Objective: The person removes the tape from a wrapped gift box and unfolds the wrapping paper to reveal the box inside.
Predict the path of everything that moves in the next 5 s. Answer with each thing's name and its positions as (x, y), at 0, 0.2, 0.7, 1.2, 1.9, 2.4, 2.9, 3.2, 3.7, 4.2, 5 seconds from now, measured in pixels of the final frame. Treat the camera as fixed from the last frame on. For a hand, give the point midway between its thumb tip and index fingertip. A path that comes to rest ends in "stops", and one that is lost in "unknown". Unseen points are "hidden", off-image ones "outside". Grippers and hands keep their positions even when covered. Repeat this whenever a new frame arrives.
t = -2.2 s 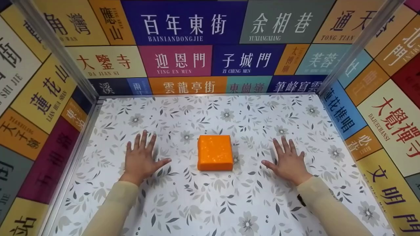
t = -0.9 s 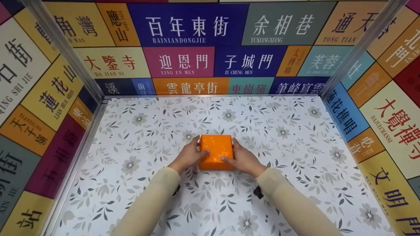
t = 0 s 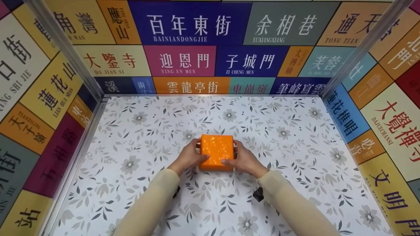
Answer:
left hand: (210, 144) (209, 143) (206, 136) (207, 141) (208, 142) (206, 142) (208, 152) (209, 151) (215, 155) stops
right hand: (232, 147) (235, 142) (239, 136) (238, 140) (235, 141) (235, 146) (234, 156) (234, 155) (234, 155) (227, 158) (225, 161)

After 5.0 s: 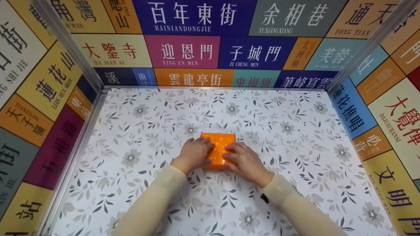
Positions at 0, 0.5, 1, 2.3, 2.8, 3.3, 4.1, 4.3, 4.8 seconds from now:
right hand: (227, 156) (230, 155) (228, 153) (232, 161) (233, 167) (233, 171) (234, 169) (237, 164) (235, 142)

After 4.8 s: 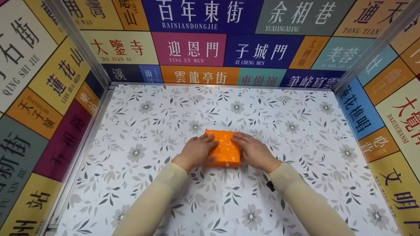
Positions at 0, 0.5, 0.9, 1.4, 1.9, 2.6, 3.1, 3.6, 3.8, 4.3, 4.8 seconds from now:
right hand: (239, 140) (241, 146) (239, 151) (237, 154) (234, 155) (227, 156) (227, 155) (226, 153) (227, 154) (229, 161) (233, 163)

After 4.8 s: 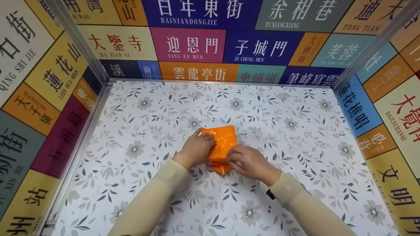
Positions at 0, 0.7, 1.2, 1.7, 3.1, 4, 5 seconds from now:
left hand: (217, 150) (217, 148) (226, 148) (231, 150) (213, 147) stops
right hand: (232, 159) (236, 144) (233, 148) (239, 140) (232, 151) (232, 142) (232, 141)

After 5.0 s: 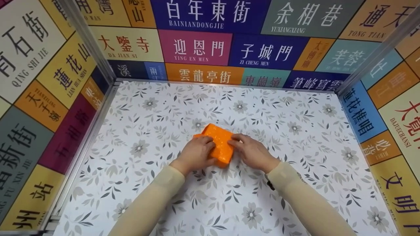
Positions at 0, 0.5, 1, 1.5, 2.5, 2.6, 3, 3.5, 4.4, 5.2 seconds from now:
left hand: (219, 149) (221, 148) (218, 145) (219, 147) (219, 147) (219, 147) (223, 147) (221, 146) (212, 135) (195, 132)
right hand: (235, 143) (236, 148) (233, 151) (225, 152) (232, 158) (235, 153) (242, 146) (247, 148) (235, 150) (235, 150)

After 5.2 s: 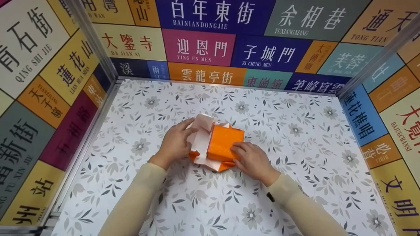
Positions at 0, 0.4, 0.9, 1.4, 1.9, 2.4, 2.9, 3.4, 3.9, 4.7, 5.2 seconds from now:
orange wrapping paper with white underside: (217, 144) (213, 144) (207, 145) (204, 148) (203, 148) (203, 148) (204, 148) (205, 148) (206, 149) (223, 153) (224, 154)
left hand: (196, 131) (185, 135) (179, 144) (178, 153) (183, 150) stops
right hand: (236, 151) (236, 150) (237, 150) (235, 150) (227, 149) (225, 148) (232, 148) (228, 150) (248, 144) (274, 160) (270, 162)

